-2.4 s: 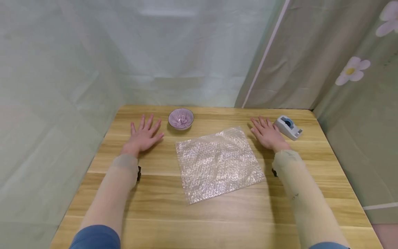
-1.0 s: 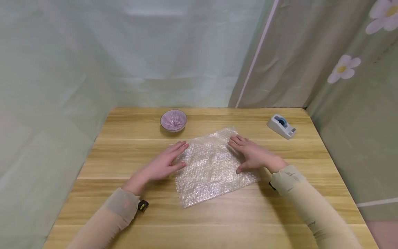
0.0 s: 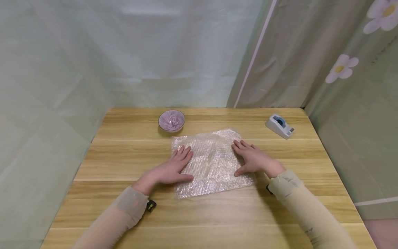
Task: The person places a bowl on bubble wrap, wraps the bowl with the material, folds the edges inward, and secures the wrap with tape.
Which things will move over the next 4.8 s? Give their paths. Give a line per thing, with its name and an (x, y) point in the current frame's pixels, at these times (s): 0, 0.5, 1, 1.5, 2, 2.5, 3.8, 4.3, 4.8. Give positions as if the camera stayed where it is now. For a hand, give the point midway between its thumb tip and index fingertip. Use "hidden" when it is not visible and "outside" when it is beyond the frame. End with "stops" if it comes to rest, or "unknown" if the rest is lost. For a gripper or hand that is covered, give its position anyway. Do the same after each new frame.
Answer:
right hand: (227, 159) (228, 163) (232, 165) stops

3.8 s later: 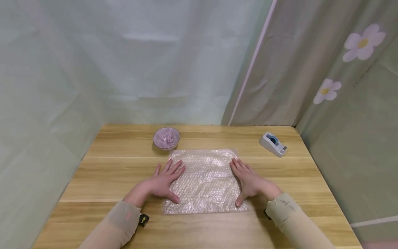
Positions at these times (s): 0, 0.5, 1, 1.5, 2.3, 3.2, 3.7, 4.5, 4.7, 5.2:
left hand: (175, 184) (175, 183) (175, 182) (173, 180) (142, 137) (149, 137) (151, 140) stops

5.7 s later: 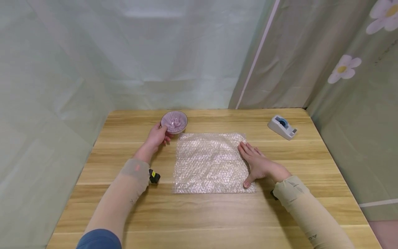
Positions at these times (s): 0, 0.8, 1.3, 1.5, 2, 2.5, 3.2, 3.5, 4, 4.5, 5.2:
purple striped bowl: (174, 122) (178, 127) (185, 133) (187, 134) (197, 141) (211, 146) (218, 152) stops
left hand: (160, 125) (163, 129) (169, 134) (172, 136) (181, 140) (195, 145) (202, 151) (202, 152) (202, 153) (201, 152) (189, 145)

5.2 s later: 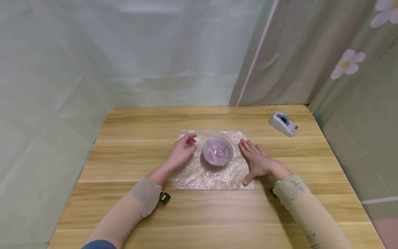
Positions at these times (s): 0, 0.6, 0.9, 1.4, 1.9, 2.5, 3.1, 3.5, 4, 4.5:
left hand: (190, 142) (193, 163) stops

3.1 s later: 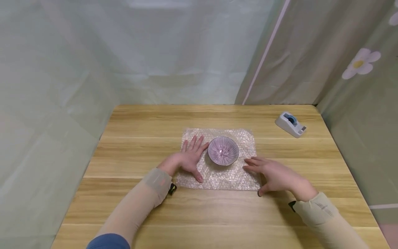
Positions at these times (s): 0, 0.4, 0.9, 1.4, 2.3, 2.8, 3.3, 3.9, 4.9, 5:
left hand: (199, 162) (199, 161) (199, 162) (199, 162) (201, 157) (200, 150) (200, 150) (200, 150) (201, 154) (201, 154)
right hand: (245, 181) (244, 181) (246, 180) (246, 173) (246, 173) (246, 173) (246, 173) (246, 173) (246, 164) (246, 164)

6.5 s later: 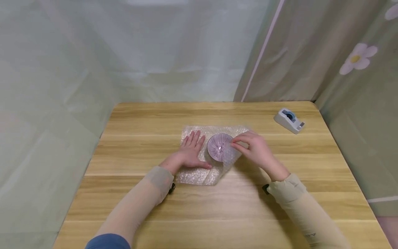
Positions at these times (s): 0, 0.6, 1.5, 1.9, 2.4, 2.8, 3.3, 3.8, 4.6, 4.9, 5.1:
left hand: (201, 150) (201, 151) (201, 151) (201, 151) (201, 151) (201, 151) (201, 151) (201, 151) (209, 148) (215, 155) (217, 157)
right hand: (225, 145) (219, 145) (218, 146) (220, 149) (218, 151) (218, 150) (222, 146) stops

